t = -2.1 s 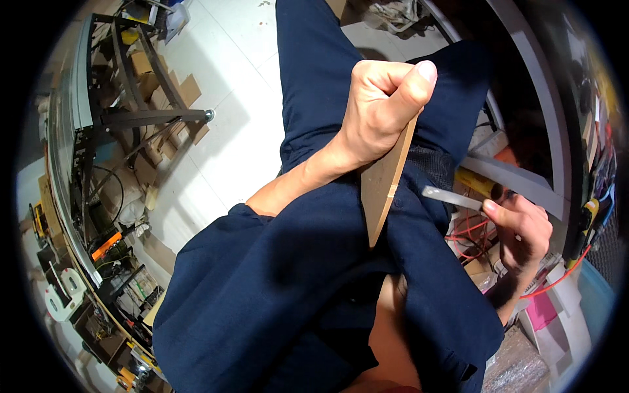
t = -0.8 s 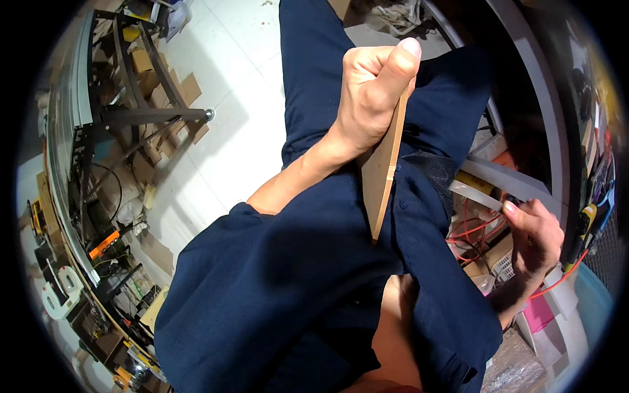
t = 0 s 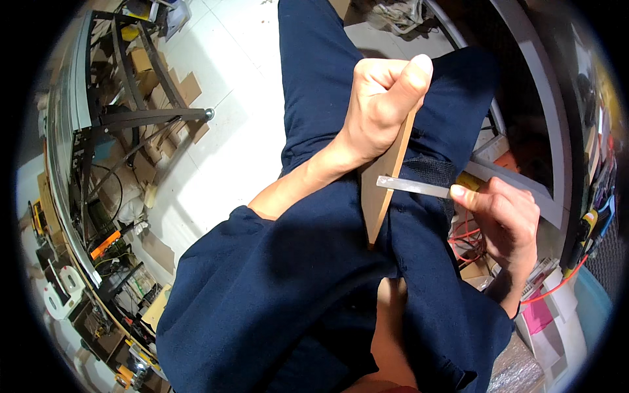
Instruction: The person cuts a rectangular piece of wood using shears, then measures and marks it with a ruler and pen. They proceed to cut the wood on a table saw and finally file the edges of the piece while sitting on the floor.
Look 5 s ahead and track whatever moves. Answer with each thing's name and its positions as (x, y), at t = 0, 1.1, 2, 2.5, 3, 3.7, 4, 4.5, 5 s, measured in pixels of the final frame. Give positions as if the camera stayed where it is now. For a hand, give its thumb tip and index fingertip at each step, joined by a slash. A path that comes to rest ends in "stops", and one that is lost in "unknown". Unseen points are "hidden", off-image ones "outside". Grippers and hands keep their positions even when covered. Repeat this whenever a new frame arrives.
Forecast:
thin brown rectangular wooden board: (381, 173) (382, 168) (383, 167) (378, 161) (379, 163) (381, 167) (377, 164) (376, 161) (374, 159)
flat metal hand file: (435, 191) (463, 191) (445, 175) (445, 172) (409, 160) (393, 162) (453, 176) (443, 173) (431, 168)
left hand: (422, 62)/(406, 117) (420, 43)/(405, 105) (424, 43)/(409, 101) (416, 38)/(404, 97) (417, 41)/(405, 100) (425, 47)/(410, 105) (415, 42)/(401, 100) (410, 37)/(400, 98) (409, 39)/(399, 98)
right hand: (470, 206)/(455, 183) (485, 209)/(484, 190) (484, 195)/(473, 173) (477, 189)/(469, 171) (453, 182)/(439, 158) (447, 182)/(424, 164) (487, 197)/(476, 176) (477, 191)/(466, 170) (463, 184)/(453, 165)

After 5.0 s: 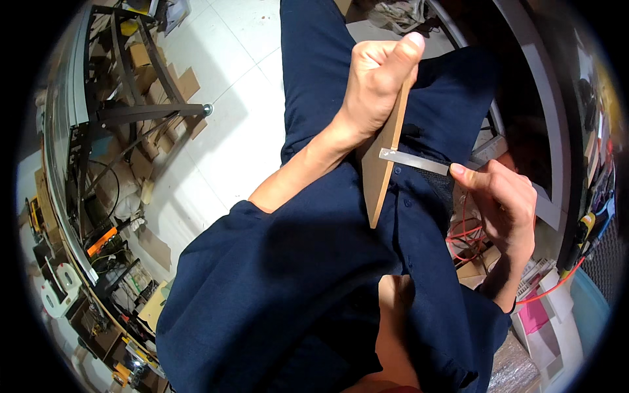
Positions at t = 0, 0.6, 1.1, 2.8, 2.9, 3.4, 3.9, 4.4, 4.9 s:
thin brown rectangular wooden board: (378, 157) (379, 152) (432, 110) (493, 139) (493, 139) (499, 78) (378, 192) (377, 203) (381, 199)
flat metal hand file: (434, 167) (492, 179) (478, 121) (601, 142) (600, 142) (583, 169) (465, 176) (448, 208) (435, 209)
left hand: (417, 38)/(405, 96) (412, 27)/(403, 88) outside/(424, 1) unknown
right hand: (466, 184)/(457, 165) (509, 205)/(506, 183) (424, 207)/(466, 137) (580, 140)/(560, 110) (580, 141)/(559, 109) (511, 161)/(528, 159) (477, 191)/(482, 179) (476, 219)/(473, 201) (472, 222)/(461, 204)

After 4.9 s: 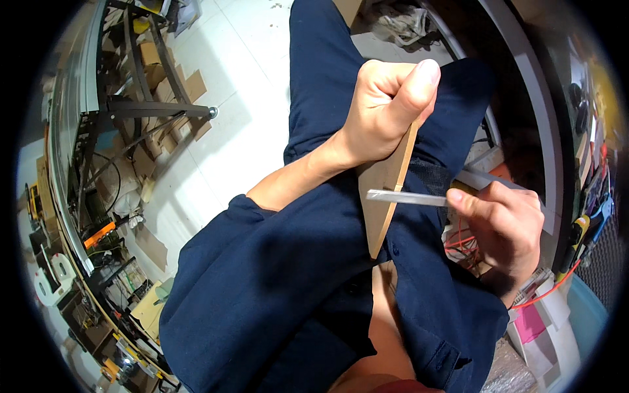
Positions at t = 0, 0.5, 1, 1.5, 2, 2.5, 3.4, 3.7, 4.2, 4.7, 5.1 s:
thin brown rectangular wooden board: (380, 185) (386, 187) (390, 184) (386, 182) (387, 172) (384, 170) (380, 169) (380, 175) (382, 168) (381, 171) (380, 174)
flat metal hand file: (429, 199) (425, 195) (424, 196) (434, 174) (431, 181) (425, 181) (437, 185) (415, 175) (445, 184) (446, 184) (420, 176)
left hand: (428, 66)/(412, 125) (440, 81)/(422, 136) (425, 54)/(416, 130) (420, 54)/(414, 124) (417, 46)/(410, 117) (415, 40)/(409, 113) (407, 38)/(410, 107) stops
right hand: (463, 212)/(452, 192) (468, 202)/(458, 183) (472, 202)/(460, 178) (470, 196)/(462, 176) (471, 191)/(463, 171) (463, 190)/(458, 177) (471, 195)/(462, 177) (448, 192)/(441, 169) (476, 199)/(466, 180) (474, 198)/(469, 178) (460, 195)/(450, 172)

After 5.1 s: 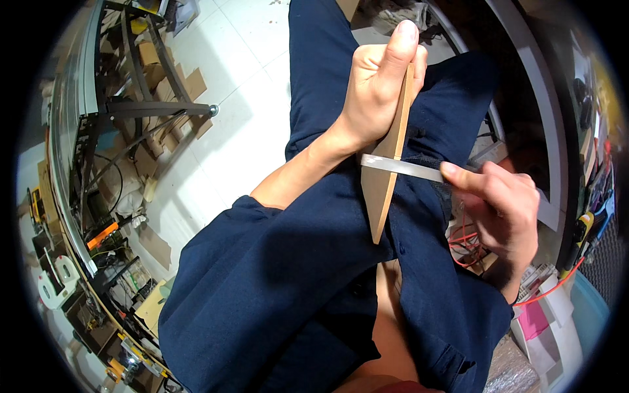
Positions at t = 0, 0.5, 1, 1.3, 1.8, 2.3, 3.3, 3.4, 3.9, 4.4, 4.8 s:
thin brown rectangular wooden board: (381, 171) (386, 177) (380, 163) (417, 85) (437, 90) (432, 97) (394, 166) (380, 165) (362, 191) (370, 187) (371, 185)
flat metal hand file: (423, 172) (433, 197) (432, 195) (479, 88) (545, 53) (535, 58) (456, 82) (463, 97) (396, 202) (420, 176) (410, 186)
left hand: (403, 23)/(413, 96) (411, 44)/(407, 114) (381, 25)/(396, 95) outside outside/(401, 4) outside/(404, 8) (443, 82)/(430, 90) (424, 67)/(397, 94) (371, 62)/(378, 116) (383, 50)/(390, 127) (383, 51)/(395, 124)
right hand: (464, 191)/(454, 167) (470, 212)/(452, 187) (463, 202)/(455, 178) (436, 140)/(455, 108) (529, 66)/(504, 62) (521, 72)/(497, 70) (461, 109)/(436, 82) (471, 129)/(462, 94) (438, 210)/(409, 206) (453, 204)/(426, 183) (446, 206)/(419, 190)

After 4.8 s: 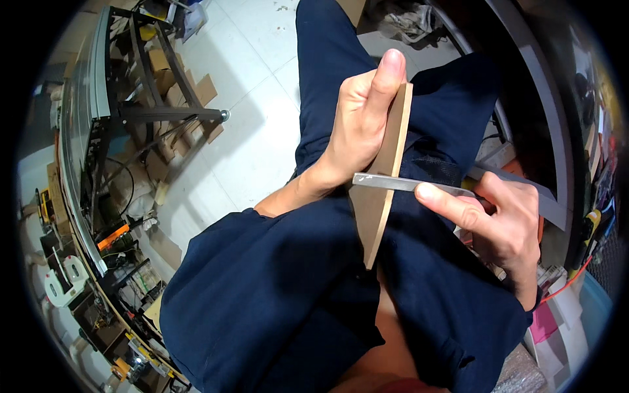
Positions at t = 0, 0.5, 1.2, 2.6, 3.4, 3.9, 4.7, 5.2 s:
thin brown rectangular wooden board: (375, 185) (376, 189) (377, 181) (376, 182) (376, 184) (379, 187) (367, 83) (390, 95)
flat metal hand file: (413, 185) (432, 165) (411, 187) (441, 168) (423, 202) (450, 205) (508, 93) (509, 113)
left hand: (383, 57)/(398, 126) (382, 56)/(395, 128) (382, 56)/(394, 127) (384, 52)/(395, 121) (384, 56)/(396, 124) (386, 60)/(401, 126) (478, 2)/(440, 25) (457, 1)/(448, 34)
right hand: (449, 205)/(421, 188) (452, 198)/(432, 183) (453, 188)/(428, 174) (481, 199)/(457, 167) (453, 228)/(428, 207) (483, 216)/(459, 203) (486, 137)/(493, 100) (474, 149)/(489, 114)

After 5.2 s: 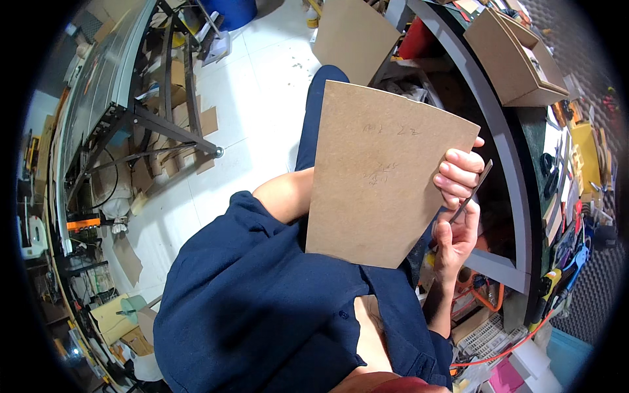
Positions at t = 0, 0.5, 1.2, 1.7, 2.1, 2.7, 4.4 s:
thin brown rectangular wooden board: (380, 173) (383, 173) (380, 172) (381, 172) (388, 171) (353, 213) (357, 239)
flat metal hand file: (471, 194) (471, 194) (466, 187) (467, 186) (470, 199) (435, 231) (366, 250)
left hand: (447, 105)/(431, 135) (439, 102)/(437, 139) (440, 105)/(452, 149) (453, 110)/(475, 160) (441, 71)/(471, 123) (374, 141)/(364, 154) (384, 180)/(374, 195)
right hand: (437, 221)/(455, 194) (437, 218)/(453, 195) (435, 214)/(448, 192) (433, 214)/(451, 186) (426, 210)/(434, 197) (437, 237)/(422, 226) (404, 268)/(380, 248)

